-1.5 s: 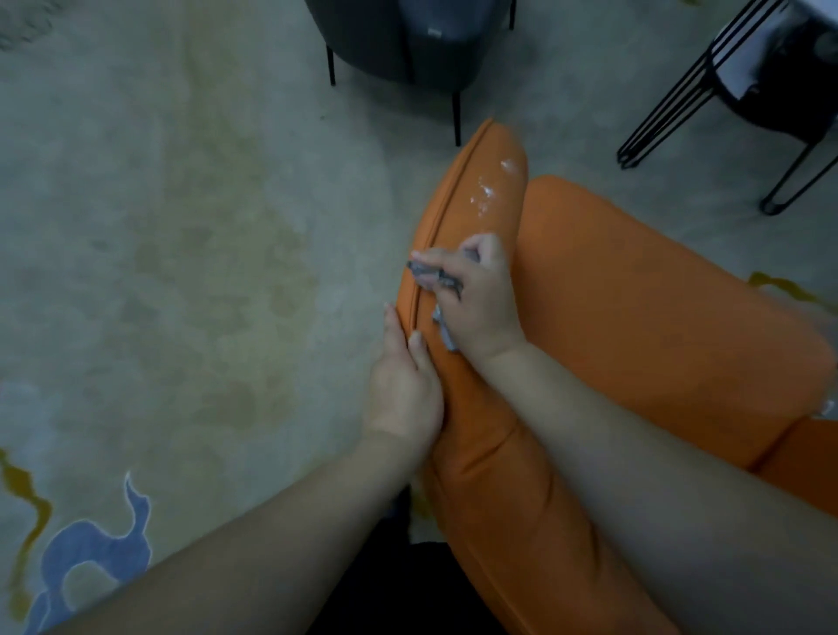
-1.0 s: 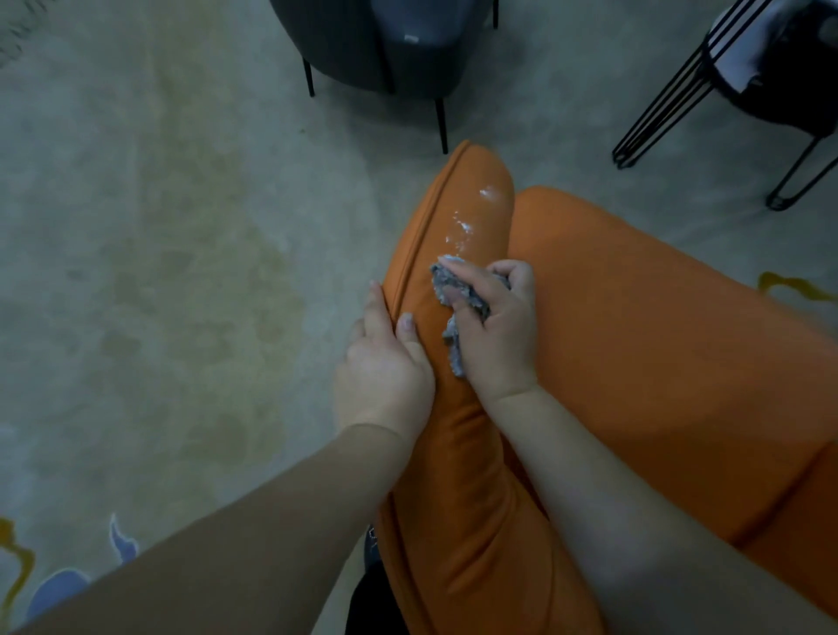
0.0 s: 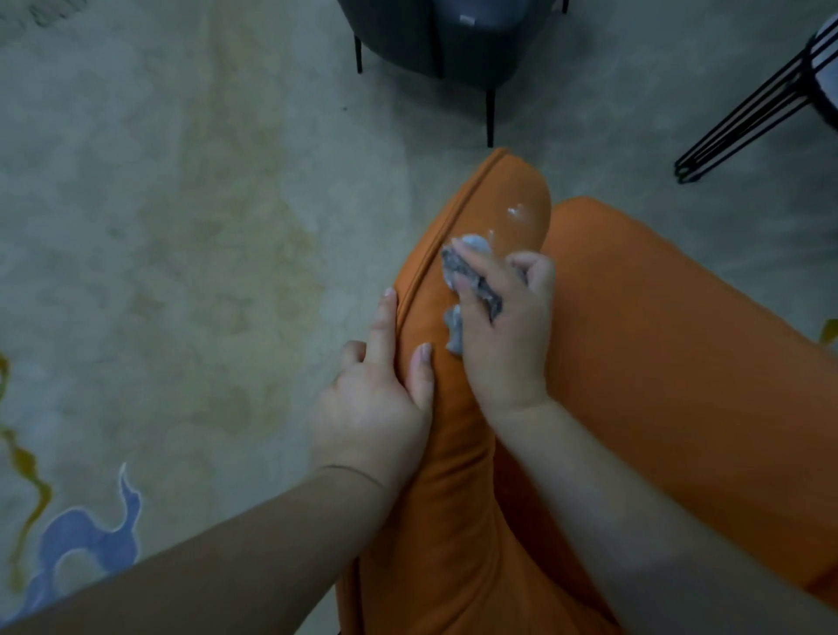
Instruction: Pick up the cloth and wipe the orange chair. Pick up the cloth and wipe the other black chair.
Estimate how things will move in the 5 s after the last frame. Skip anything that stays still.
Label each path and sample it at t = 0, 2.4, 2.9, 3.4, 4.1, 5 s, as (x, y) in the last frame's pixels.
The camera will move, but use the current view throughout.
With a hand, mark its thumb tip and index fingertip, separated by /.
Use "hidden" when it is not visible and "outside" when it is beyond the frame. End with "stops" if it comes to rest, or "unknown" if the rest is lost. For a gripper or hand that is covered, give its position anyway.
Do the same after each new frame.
crumpled gray cloth: (469, 278) hidden hidden (527, 511) outside (118, 375)

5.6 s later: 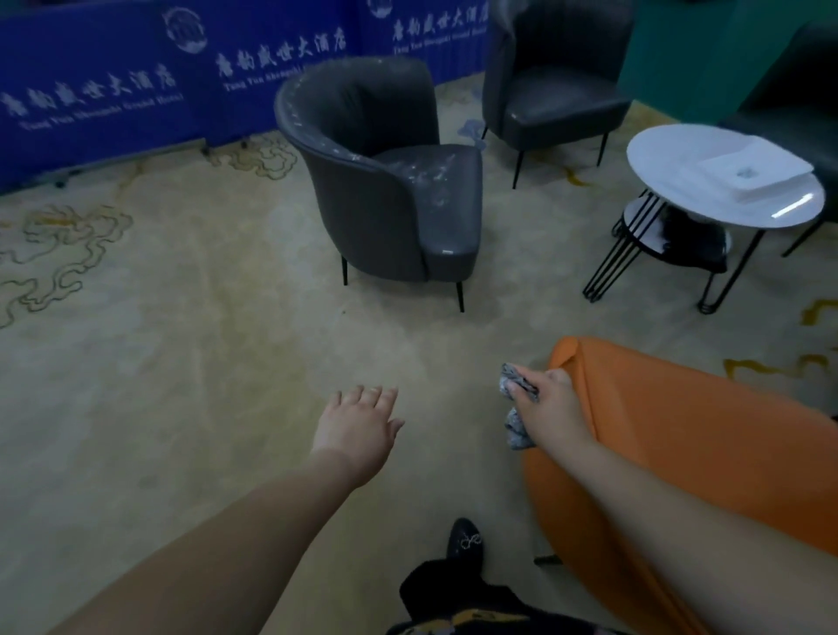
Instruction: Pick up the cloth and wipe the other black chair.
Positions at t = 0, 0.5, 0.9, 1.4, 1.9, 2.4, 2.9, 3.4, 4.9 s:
crumpled gray cloth: (517, 402) (525, 301) (517, 245) (532, 188) (538, 137) (513, 105) (482, 90) (461, 95) (420, 212)
left hand: (401, 413)/(394, 379) (432, 309)/(426, 288) (431, 241)/(429, 227) (456, 188)/(455, 178) (470, 147)/(464, 143) (451, 128)/(442, 125) (443, 123)/(428, 124) (454, 129)/(436, 134) (445, 220)/(426, 233)
right hand: (513, 383)/(516, 365) (520, 285)/(523, 273) (513, 231)/(520, 225) (529, 176)/(535, 172) (535, 128)/(535, 124) (509, 97)/(508, 94) (475, 84)/(470, 84) (454, 91)/(445, 93) (422, 208)/(415, 217)

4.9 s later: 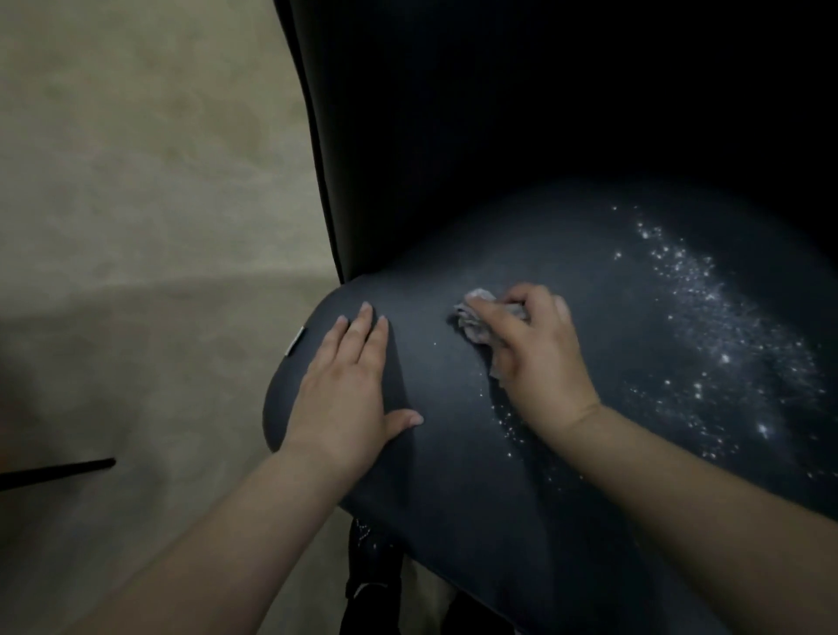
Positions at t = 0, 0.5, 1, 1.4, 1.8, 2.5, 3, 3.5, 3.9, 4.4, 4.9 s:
crumpled gray cloth: (484, 322) (506, 303) (499, 291) (537, 321) (573, 336) (484, 406) (533, 432) (602, 437) (677, 429) (677, 404) (635, 361)
left hand: (424, 402)/(379, 298) (436, 402)/(379, 298) (443, 406)/(380, 304) (470, 436)/(417, 319) (473, 440)/(426, 319) (451, 452)/(421, 334) (462, 474)/(432, 350) (496, 470)/(465, 350) (552, 441)/(530, 339) (551, 382)/(534, 309) (558, 332)/(545, 269)
right hand: (498, 336)/(471, 301) (518, 302)/(496, 277) (506, 289)/(486, 265) (533, 318)/(528, 294) (561, 334)/(562, 312) (481, 429)/(458, 403) (531, 445)/(520, 417) (591, 454)/(586, 424) (667, 438)/(667, 396) (660, 411)/(669, 372) (625, 372)/(624, 339)

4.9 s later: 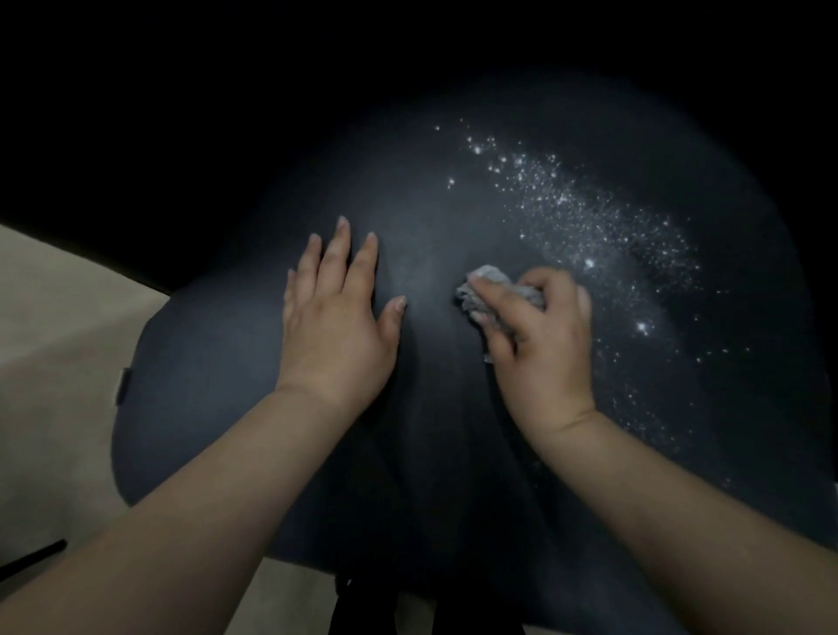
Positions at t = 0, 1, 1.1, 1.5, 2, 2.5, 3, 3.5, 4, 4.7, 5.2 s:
crumpled gray cloth: (492, 297) (444, 144) (491, 129) (481, 115) (510, 123) (545, 203) (515, 244) (555, 258) (568, 244) (575, 281) (605, 225)
left hand: (399, 291)/(367, 224) (399, 223)/(366, 171) (400, 221)/(367, 171) (399, 223)/(366, 171) (398, 227)/(366, 175) (398, 225)/(366, 174) (401, 215)/(366, 167) (472, 240)/(430, 181) (473, 246)/(433, 186) (477, 238)/(437, 177) (550, 242)/(543, 168)
right hand: (486, 312)/(475, 277) (446, 160)/(432, 125) (484, 145)/(478, 102) (479, 126)/(470, 84) (500, 136)/(496, 95) (532, 227)/(527, 178) (512, 272)/(498, 226) (552, 280)/(543, 235) (560, 263)/(561, 216) (562, 294)/(554, 259) (601, 229)/(595, 204)

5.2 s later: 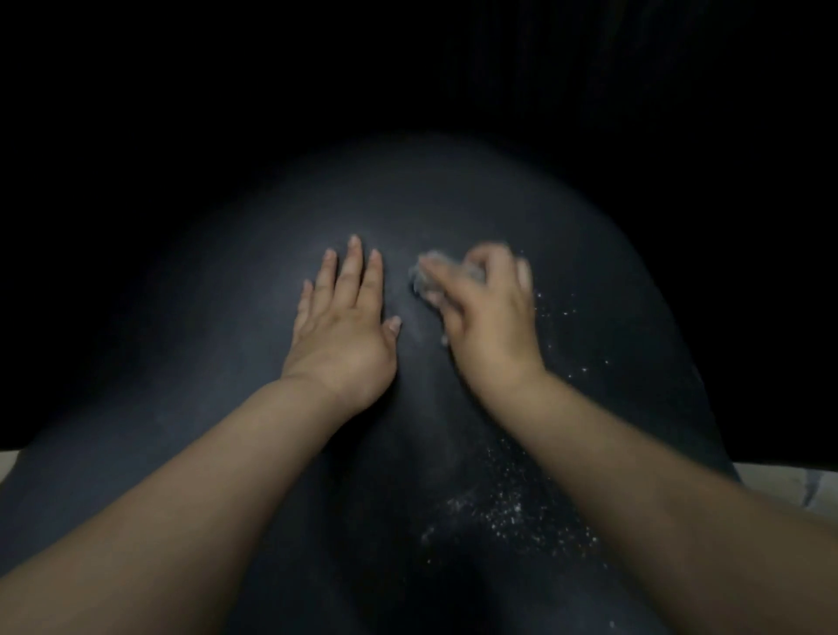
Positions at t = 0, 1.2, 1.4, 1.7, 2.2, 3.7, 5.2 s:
crumpled gray cloth: (440, 278) (482, 287) (568, 299) (563, 282) (610, 352) (386, 545) (570, 523)
left hand: (394, 305)/(370, 237) (414, 312)/(366, 244) (414, 312)/(365, 245) (414, 312)/(369, 246) (411, 326)/(380, 262) (310, 550)/(315, 468) (490, 442)/(463, 366)
right hand: (435, 283)/(427, 259) (486, 295)/(463, 263) (559, 292)/(561, 270) (552, 291)/(541, 253) (581, 341)/(602, 350) (384, 575)/(367, 515) (572, 536)/(563, 488)

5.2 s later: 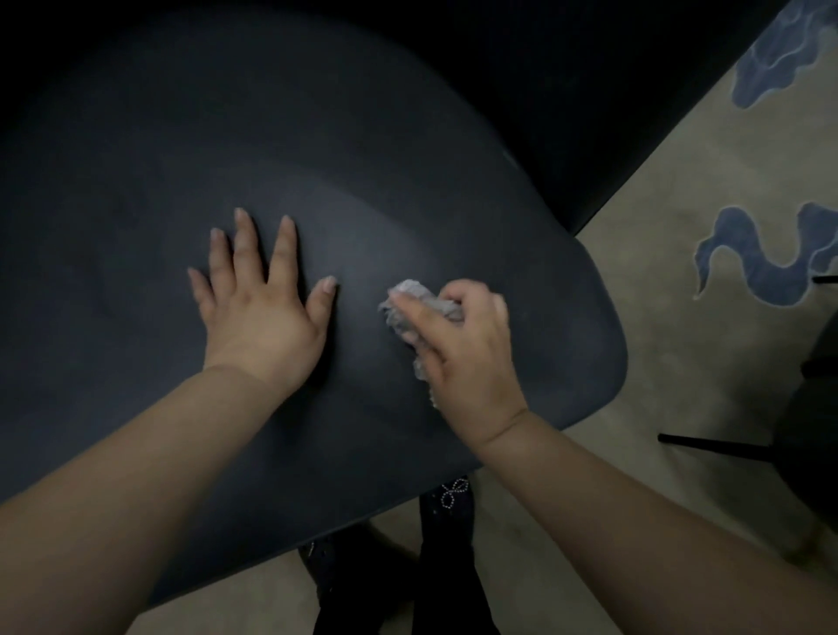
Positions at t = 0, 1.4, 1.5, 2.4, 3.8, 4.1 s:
crumpled gray cloth: (418, 314) (380, 339) (451, 266) (319, 163) (193, 277) (363, 192)
left hand: (327, 274)/(281, 216) (240, 320)/(216, 265) (209, 331)/(186, 278) (87, 353)/(60, 306) (43, 375)/(4, 328) (162, 283)/(134, 234)
right hand: (423, 324)/(403, 287) (355, 360)/(386, 362) (416, 276)/(428, 266) (303, 161)/(308, 150) (187, 286)/(172, 274) (377, 197)/(347, 156)

